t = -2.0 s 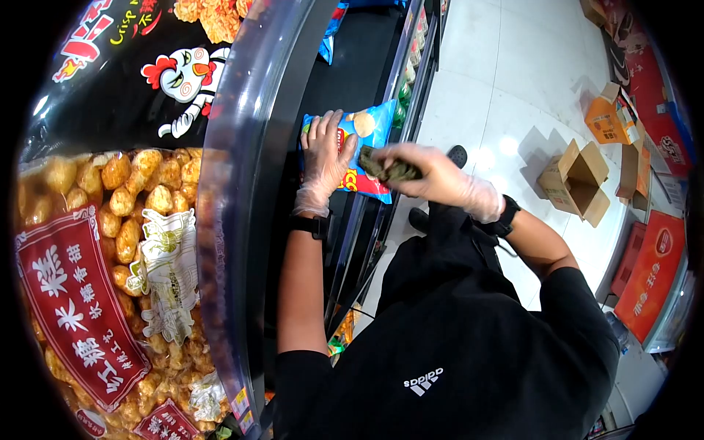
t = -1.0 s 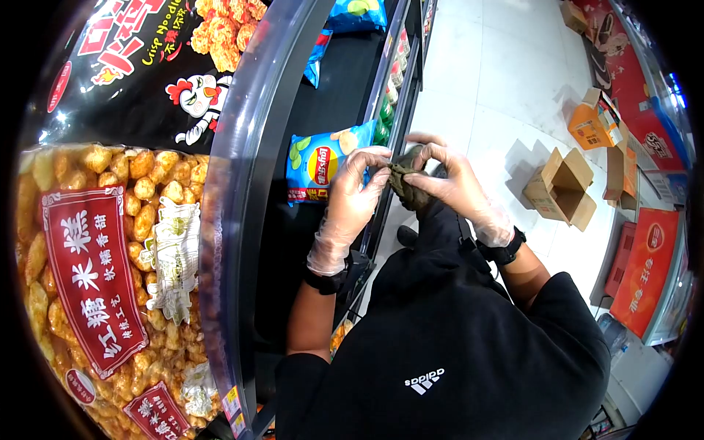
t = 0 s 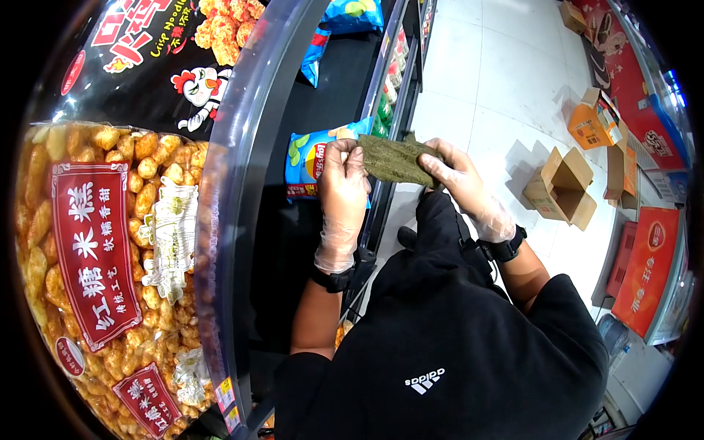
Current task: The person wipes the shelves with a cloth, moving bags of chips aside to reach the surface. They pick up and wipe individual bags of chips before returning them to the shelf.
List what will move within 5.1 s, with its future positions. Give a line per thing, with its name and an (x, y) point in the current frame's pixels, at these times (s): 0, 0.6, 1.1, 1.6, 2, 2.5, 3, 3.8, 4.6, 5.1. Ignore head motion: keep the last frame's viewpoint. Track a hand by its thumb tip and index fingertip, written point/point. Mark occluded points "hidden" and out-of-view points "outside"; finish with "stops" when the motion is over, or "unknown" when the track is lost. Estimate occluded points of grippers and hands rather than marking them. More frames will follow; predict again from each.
olive green cloth: (396, 161) (431, 177) (368, 146) (362, 164) (360, 165) (367, 153) (368, 141) (372, 152) (351, 141) (351, 149)
left hand: (359, 146)/(360, 145) (398, 174)/(397, 168) (337, 144)/(324, 124) (337, 147)/(326, 126) (337, 144)/(326, 126) (339, 143)/(324, 128) stops
right hand: (423, 157)/(418, 158) (423, 160)/(417, 141) (380, 163)/(370, 152) (381, 174)/(366, 163) (386, 168)/(360, 154) (358, 171)/(370, 169) (353, 157)/(365, 152) (353, 168)/(361, 151) (346, 157)/(351, 143) (374, 159)/(358, 148)

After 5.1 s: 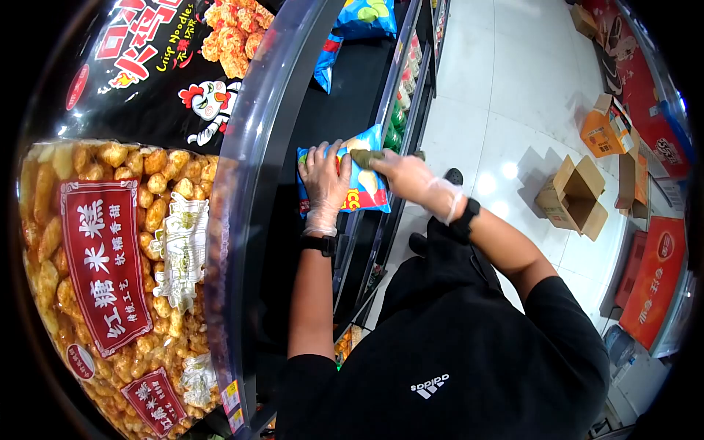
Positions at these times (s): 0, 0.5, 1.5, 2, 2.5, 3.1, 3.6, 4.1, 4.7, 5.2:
olive green cloth: (365, 158) (371, 150) (374, 138) (377, 209) (411, 186) (372, 186) (373, 172) (370, 176) (375, 213) (398, 228)
blue Lay's chip bag: (343, 172) (343, 173) (341, 174) (341, 174) (346, 177) (354, 181) (340, 177) stops
right hand: (388, 170)/(372, 158) (392, 160)/(377, 136) (376, 162)/(375, 146) (401, 209)/(379, 200) (379, 183)/(362, 176) (399, 201)/(378, 190) (381, 200)/(376, 184) (383, 202)/(377, 187) (395, 226)/(373, 214) (412, 230)/(394, 228)

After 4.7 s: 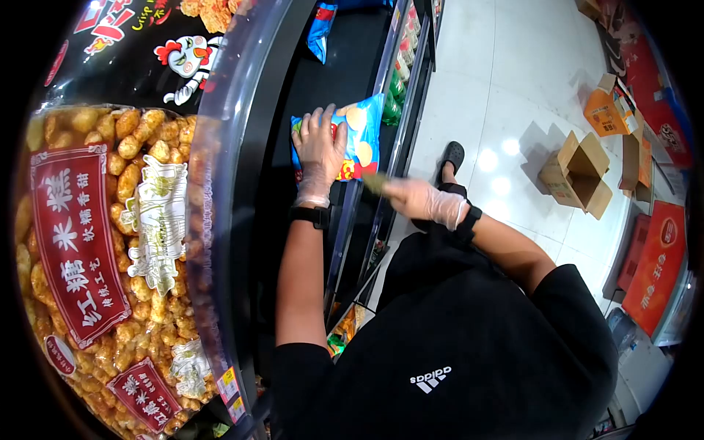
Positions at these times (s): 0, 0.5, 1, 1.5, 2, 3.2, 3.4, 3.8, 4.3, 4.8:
olive green cloth: (376, 184) (402, 199) (405, 201) (346, 169) (341, 153) (415, 91) (380, 146) (385, 130) (493, 129) (488, 141)
blue Lay's chip bag: (338, 141) (337, 144) (338, 146) (350, 143) (353, 143) (340, 146) (338, 146) (341, 142) (337, 148) (337, 148)
left hand: (344, 123)/(332, 107) (345, 122)/(330, 103) (342, 120)/(330, 104) (328, 128)/(327, 104) (308, 118)/(322, 103) (338, 126)/(329, 108) (338, 126)/(330, 108) (336, 125)/(329, 108) (285, 187)/(276, 178) (374, 180)/(395, 181)
right hand: (398, 197)/(374, 185) (416, 201)/(397, 200) (419, 197)/(400, 198) (355, 184)/(362, 169) (347, 166)/(348, 156) (405, 110)/(410, 107) (384, 156)/(388, 150) (391, 140)/(395, 134) (488, 134)/(488, 128) (485, 152)/(490, 144)

